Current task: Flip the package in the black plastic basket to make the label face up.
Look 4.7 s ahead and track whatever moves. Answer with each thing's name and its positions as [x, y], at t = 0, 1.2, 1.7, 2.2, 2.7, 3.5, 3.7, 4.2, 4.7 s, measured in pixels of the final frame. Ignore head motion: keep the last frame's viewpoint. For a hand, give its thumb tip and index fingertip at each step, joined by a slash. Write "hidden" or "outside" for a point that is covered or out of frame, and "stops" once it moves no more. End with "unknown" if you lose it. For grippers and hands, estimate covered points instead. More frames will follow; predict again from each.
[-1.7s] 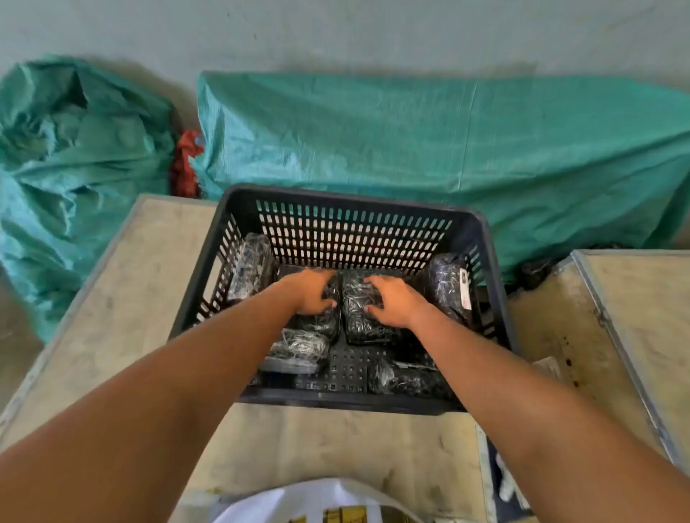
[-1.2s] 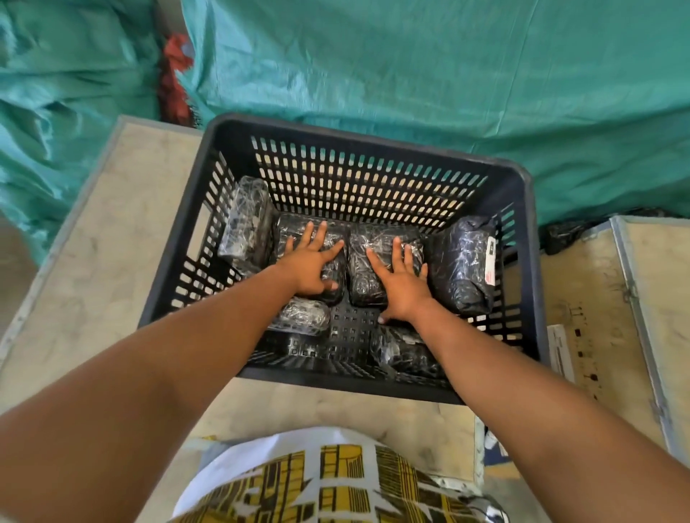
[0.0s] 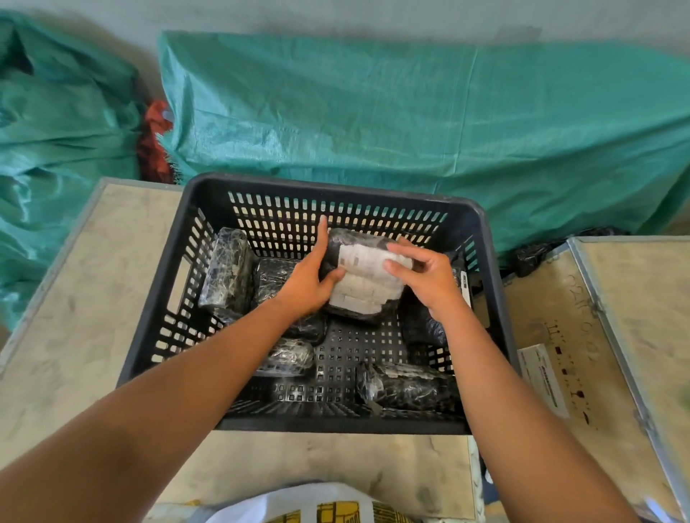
black wrapped package with white label: [364, 276] [369, 292] [373, 316] [373, 316] [373, 316] hidden hidden hidden hidden
dark gray package with red-printed label: [429, 315] [429, 315] [410, 303] [415, 300] [423, 253] [386, 285] [383, 282] [381, 281] [386, 306]
left hand: [346, 270]/[326, 218] [343, 318]/[338, 276] [342, 321]/[338, 278] [352, 319]/[357, 278] [391, 284]/[376, 219] [345, 250]/[360, 233] [352, 271]/[360, 239] [353, 315]/[355, 264] [362, 307]/[357, 263]
right hand: [381, 266]/[386, 241] [361, 306]/[364, 271] [381, 311]/[393, 264] [402, 296]/[416, 257] [414, 233]/[441, 202] [374, 318]/[390, 244] [371, 319]/[386, 248] [367, 316]/[385, 253] [388, 308]/[404, 253]

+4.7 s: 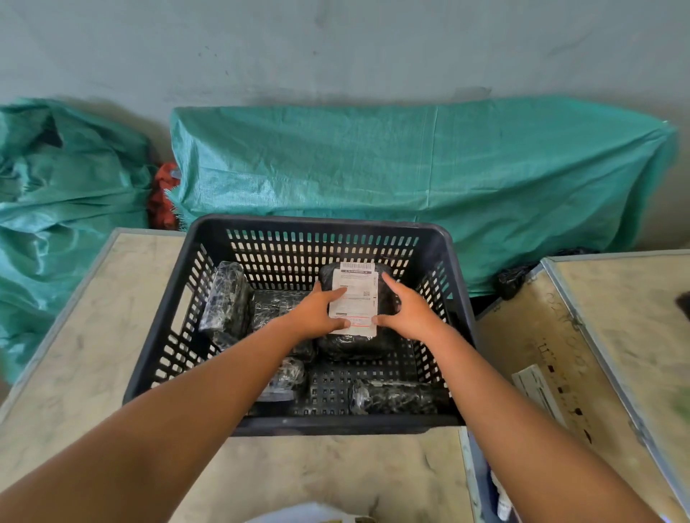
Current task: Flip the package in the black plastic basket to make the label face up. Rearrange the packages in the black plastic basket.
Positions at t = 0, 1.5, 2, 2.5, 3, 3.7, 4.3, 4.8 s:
dark gray package with red-printed label: [357, 306] [360, 340] [360, 340] [360, 340] [360, 340] [360, 340] hidden hidden
black wrapped package with barcode label: [399, 397] [372, 351] [365, 307] [367, 281] [363, 292] [358, 296] stops
black wrapped package with barcode label: [225, 302] [225, 302] [225, 302] [225, 302] [225, 302] [225, 302] [208, 313] [207, 301]
left hand: [348, 326]/[342, 287] [342, 332]/[353, 315] [326, 253]/[321, 212] [350, 301]/[334, 242] [353, 309]/[335, 258] [345, 302]/[335, 265] [209, 299]/[216, 271] [201, 309]/[201, 272]
right hand: [372, 324]/[384, 275] [395, 332]/[393, 315] [387, 301]/[392, 259] [379, 276]/[385, 238] [359, 309]/[376, 257] [351, 309]/[375, 265] [280, 347]/[263, 308] [313, 343]/[265, 325]

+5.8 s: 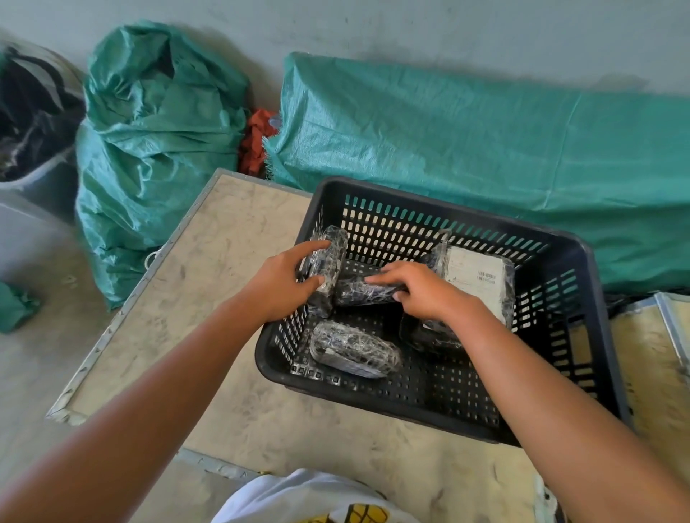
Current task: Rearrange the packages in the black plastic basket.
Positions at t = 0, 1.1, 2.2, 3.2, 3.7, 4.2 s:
black wrapped package with QR label: [369, 289] [416, 262] [389, 284] [389, 292] [414, 322] [414, 322]
black wrapped package with barcode label: [355, 349] [355, 349] [355, 349] [355, 349] [363, 353] [380, 335]
left hand: [322, 273]/[327, 238] [373, 250]/[389, 209] [371, 308]/[374, 250] [361, 293]/[376, 271] [333, 362]/[351, 331] [359, 328]/[374, 285]
right hand: [399, 297]/[365, 278] [450, 244]/[453, 206] [382, 305]/[401, 261] [390, 312]/[397, 281] [381, 383]/[362, 337] [402, 344]/[385, 307]

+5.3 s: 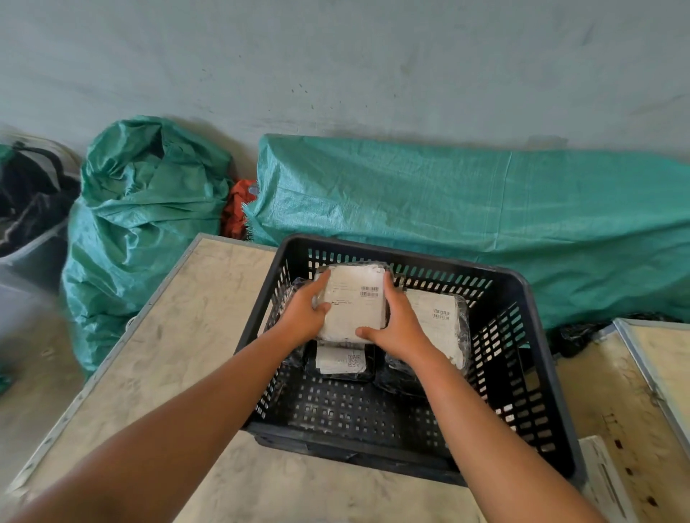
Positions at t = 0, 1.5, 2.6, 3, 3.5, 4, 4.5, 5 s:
black wrapped package with barcode label: [354, 303] [348, 328] [338, 353] stops
black wrapped package with barcode label: [289, 302] [289, 302] [287, 314] [294, 320] [331, 336] [348, 305] [358, 297] [351, 316]
left hand: [329, 303]/[329, 265] [318, 350]/[327, 308] [266, 328]/[264, 286] [269, 328]/[266, 286] [311, 318]/[323, 303] [322, 296]/[336, 277] [335, 302]/[349, 268] [327, 326]/[339, 295]
right hand: [353, 334]/[389, 270] [352, 352]/[372, 308] [271, 335]/[287, 301] [298, 322]/[305, 285] [377, 341]/[354, 289] [405, 284]/[406, 250] [356, 322]/[376, 275] [347, 332]/[369, 301]

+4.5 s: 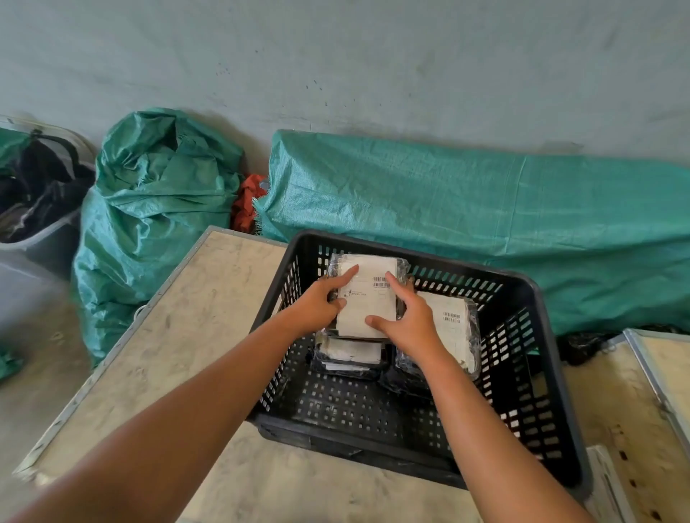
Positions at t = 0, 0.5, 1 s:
black wrapped package with barcode label: [367, 295] [358, 315] [357, 313]
left hand: [344, 300]/[358, 266] [334, 323]/[347, 293] [342, 313]/[341, 278]
right hand: [364, 320]/[386, 274] [354, 330]/[377, 300] [360, 324]/[372, 297]

